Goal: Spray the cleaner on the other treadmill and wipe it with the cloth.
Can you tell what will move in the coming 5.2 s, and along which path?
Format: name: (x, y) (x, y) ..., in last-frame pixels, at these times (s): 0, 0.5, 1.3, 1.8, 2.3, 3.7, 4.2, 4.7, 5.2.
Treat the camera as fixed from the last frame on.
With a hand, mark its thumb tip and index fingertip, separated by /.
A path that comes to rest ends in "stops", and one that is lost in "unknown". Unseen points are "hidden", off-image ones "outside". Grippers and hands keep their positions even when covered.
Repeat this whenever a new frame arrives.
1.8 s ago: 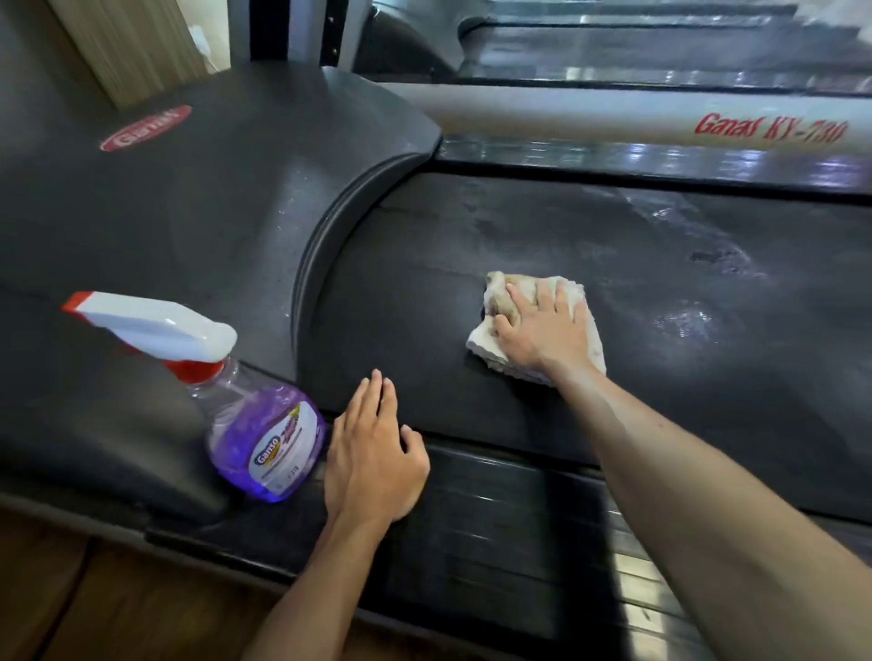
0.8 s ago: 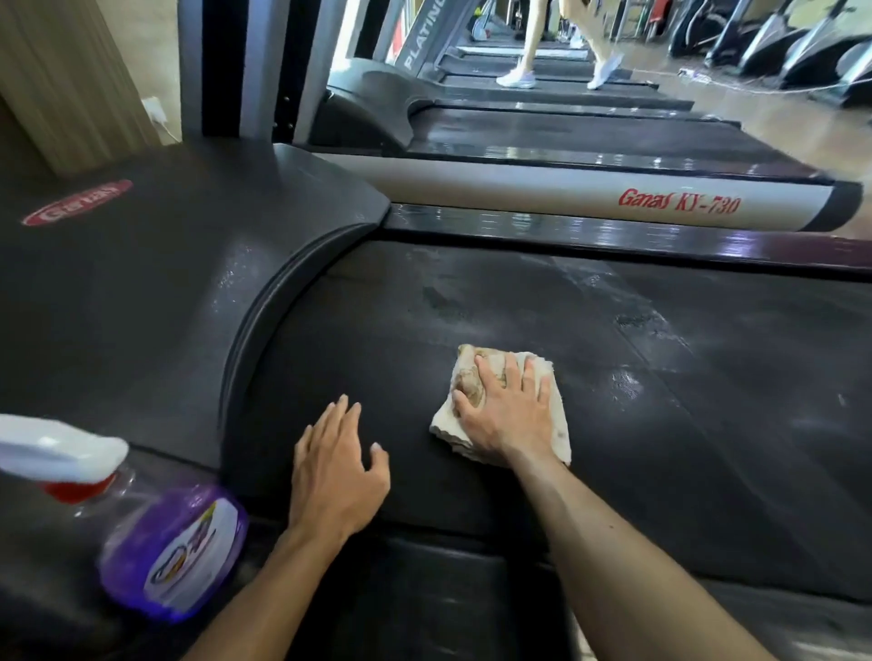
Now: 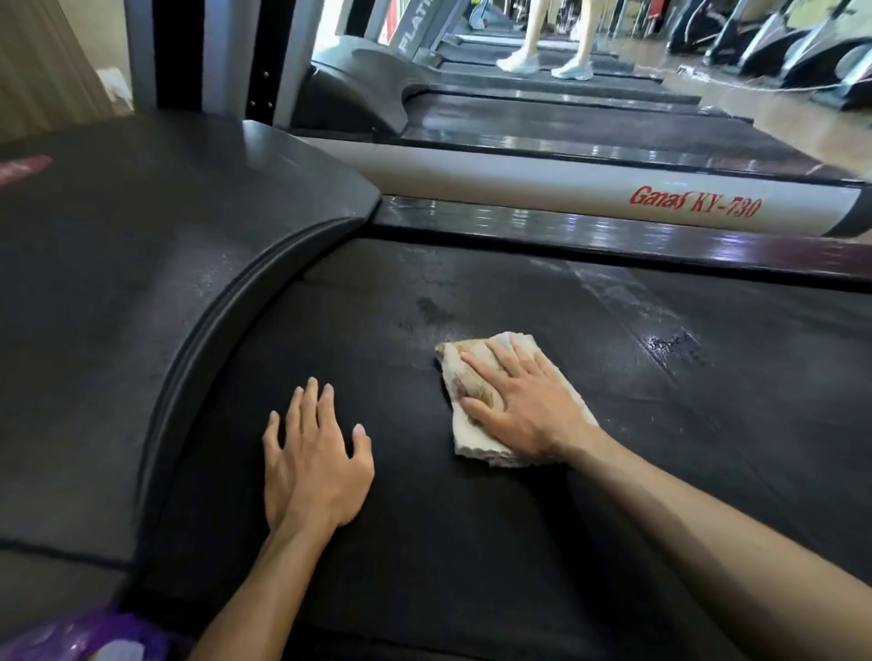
folded off-white cloth: (508, 399) (499, 394) (483, 349) (485, 352) (466, 369) (423, 320) (410, 318) (358, 330) (343, 311)
right hand: (467, 393)/(468, 348) (459, 396)/(451, 350) (444, 340)/(448, 313) (447, 348)/(446, 318) (430, 372)/(422, 335) (365, 311)/(369, 287) (366, 310)/(364, 304) (312, 330)/(304, 331) (294, 299)/(287, 290)

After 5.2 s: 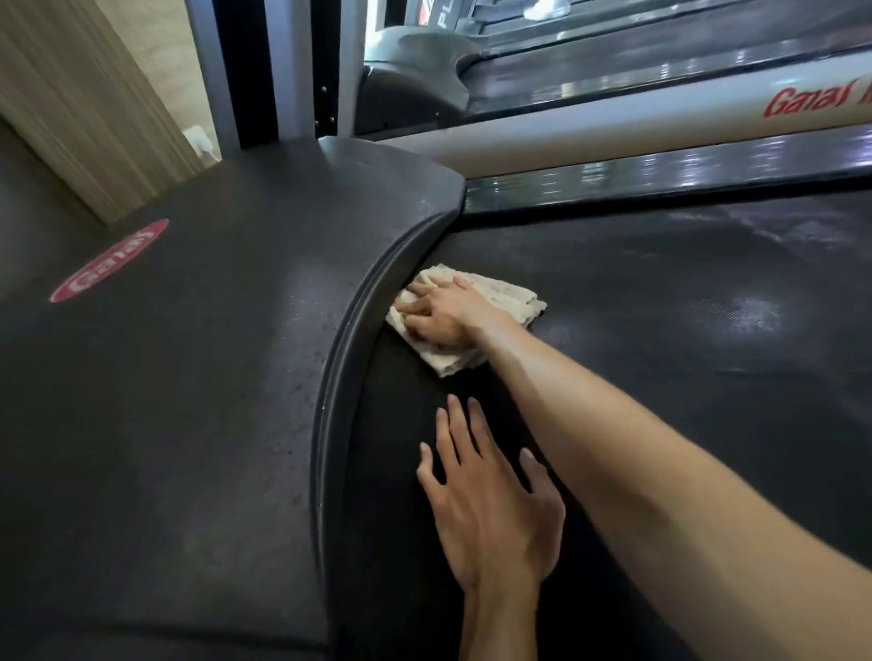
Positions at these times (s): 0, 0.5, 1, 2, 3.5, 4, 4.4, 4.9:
folded off-white cloth: (461, 318) (470, 317) (459, 336) (688, 331) (592, 276) (583, 253) (632, 266) (555, 266)
left hand: (525, 452)/(470, 395) (527, 465)/(472, 403) (525, 450)/(474, 398) (523, 376)/(491, 336) (489, 312)/(463, 275) (487, 312)/(453, 274) stops
right hand: (409, 314)/(398, 305) (423, 312)/(418, 295) (413, 350)/(394, 331) (621, 319)/(598, 297) (543, 271)/(532, 255) (535, 239)/(547, 229) (582, 259)/(571, 249) (504, 261)/(498, 247)

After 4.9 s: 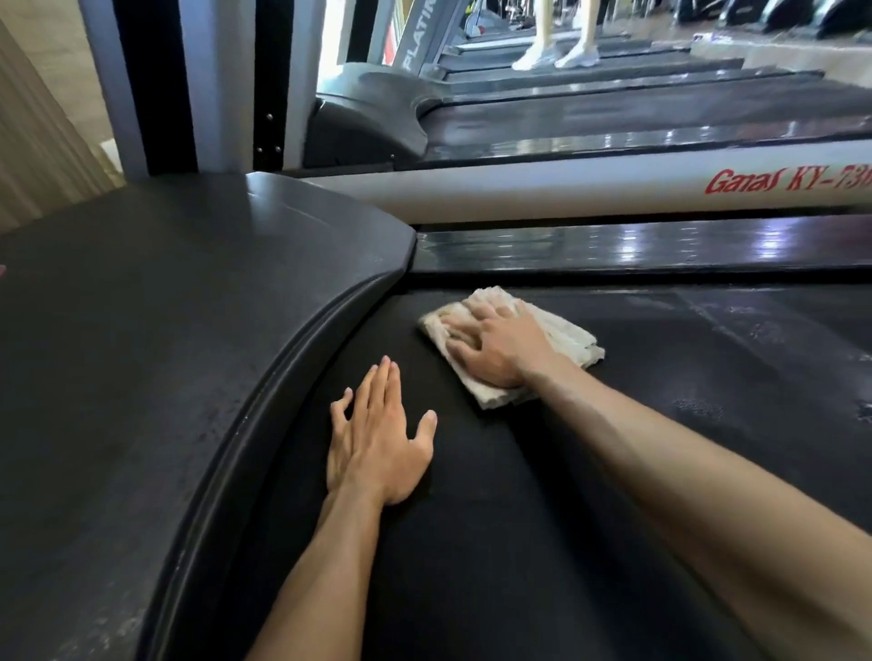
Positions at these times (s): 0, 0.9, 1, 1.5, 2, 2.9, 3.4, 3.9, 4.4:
folded off-white cloth: (507, 346) (437, 331) (455, 328) (554, 379) (714, 656) outside outside outside outside
left hand: (427, 405)/(387, 354) (423, 402)/(385, 352) (422, 403)/(386, 352) (425, 407)/(412, 360) outside/(441, 625) outside outside outside outside
right hand: (450, 338)/(445, 317) (385, 325)/(382, 305) (406, 317)/(406, 298) (499, 368)/(500, 345) (610, 636)/(590, 545) outside outside outside outside

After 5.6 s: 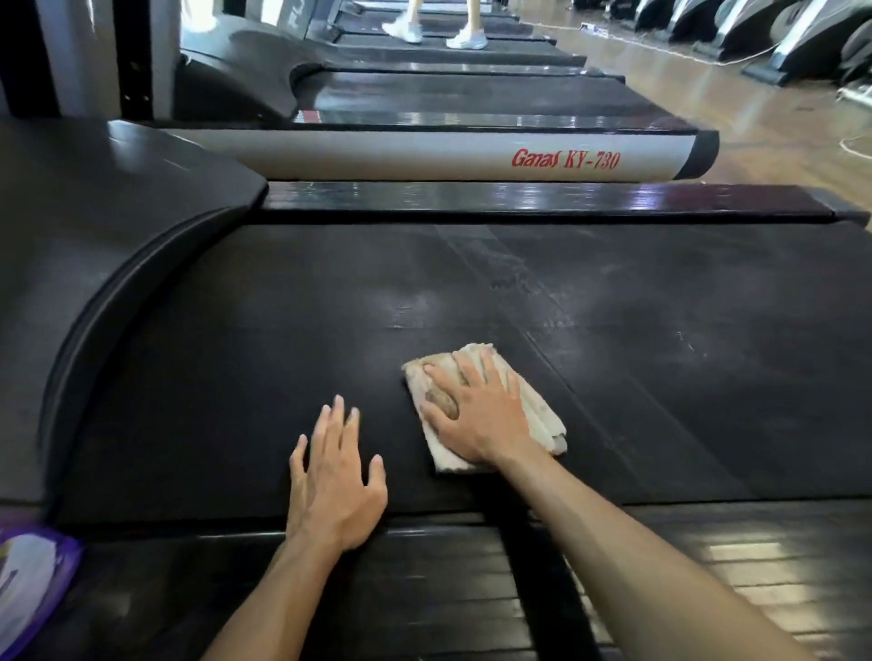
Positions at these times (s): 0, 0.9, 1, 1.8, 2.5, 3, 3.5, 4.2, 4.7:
folded off-white cloth: (481, 408) (511, 369) (484, 358) (459, 373) (490, 381) (452, 362) (454, 320) (454, 326) (470, 304)
left hand: (374, 445)/(347, 395) (371, 380)/(350, 340) stops
right hand: (428, 400)/(431, 365) (463, 355)/(469, 325) (436, 345)/(444, 319) (413, 368)/(411, 337) (445, 375)/(439, 346) (406, 354)/(402, 327) (411, 311)/(416, 290) (412, 322)/(413, 299) (427, 297)/(433, 273)

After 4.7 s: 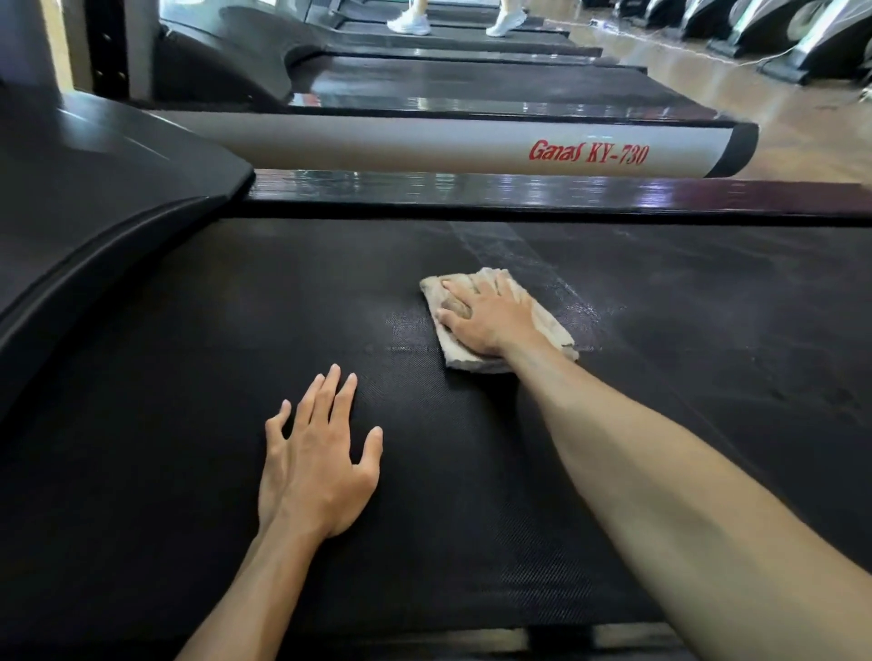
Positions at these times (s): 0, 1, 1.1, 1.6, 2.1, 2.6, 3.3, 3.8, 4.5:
folded off-white cloth: (493, 320) (466, 315) (489, 339) (454, 303) (455, 277) (478, 258) (491, 252) (478, 260) (527, 422)
left hand: (373, 428)/(350, 369) (375, 314)/(351, 279) (375, 315)/(351, 279) (377, 315)/(351, 281) (378, 313)/(353, 278) (377, 312)/(352, 276) (379, 312)/(354, 277) (378, 314)/(354, 280) (447, 472)/(421, 405)
right hand: (441, 311)/(447, 282) (418, 303)/(421, 278) (439, 327)/(436, 299) (407, 296)/(409, 269) (406, 270)/(422, 250) (441, 234)/(454, 225) (464, 246)/(466, 238) (449, 252)/(458, 233) (484, 417)/(488, 371)

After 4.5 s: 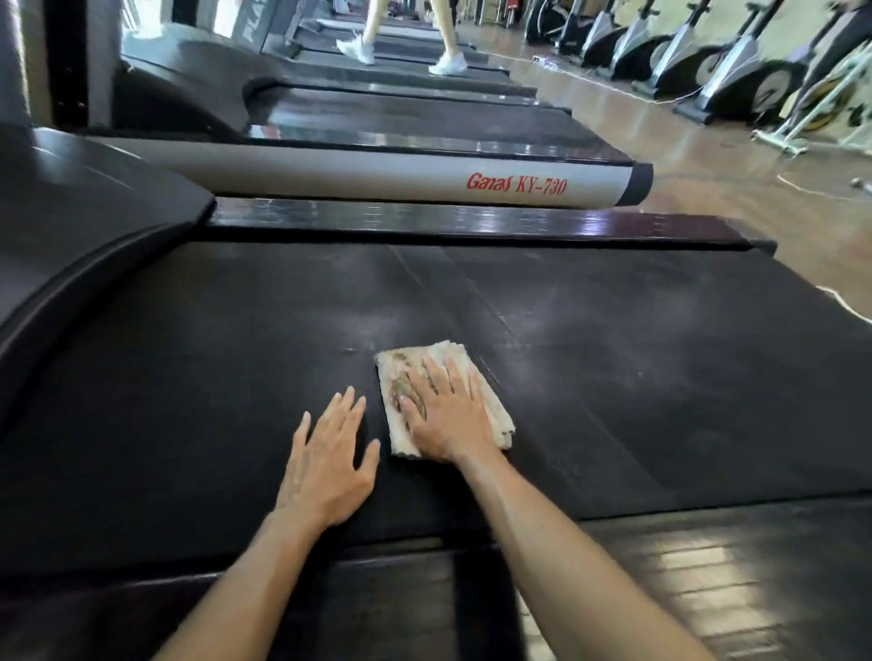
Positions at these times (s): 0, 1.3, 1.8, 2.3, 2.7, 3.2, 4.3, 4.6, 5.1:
folded off-white cloth: (440, 399) (554, 460) (542, 450) (529, 434) (560, 421) (564, 432) (550, 402) (531, 426) (518, 418)
left hand: (376, 435)/(357, 387) (422, 440)/(404, 393) (421, 439)/(403, 394) (422, 440)/(405, 395) (424, 445)/(406, 399) (423, 445)/(405, 403) (405, 393)/(386, 352) stops
right hand: (407, 396)/(412, 363) (505, 440)/(511, 398) (491, 433)/(492, 392) (480, 417)/(482, 378) (513, 399)/(520, 368) (514, 412)/(519, 377) (505, 378)/(516, 349) (483, 413)/(480, 375) (471, 402)/(469, 368)

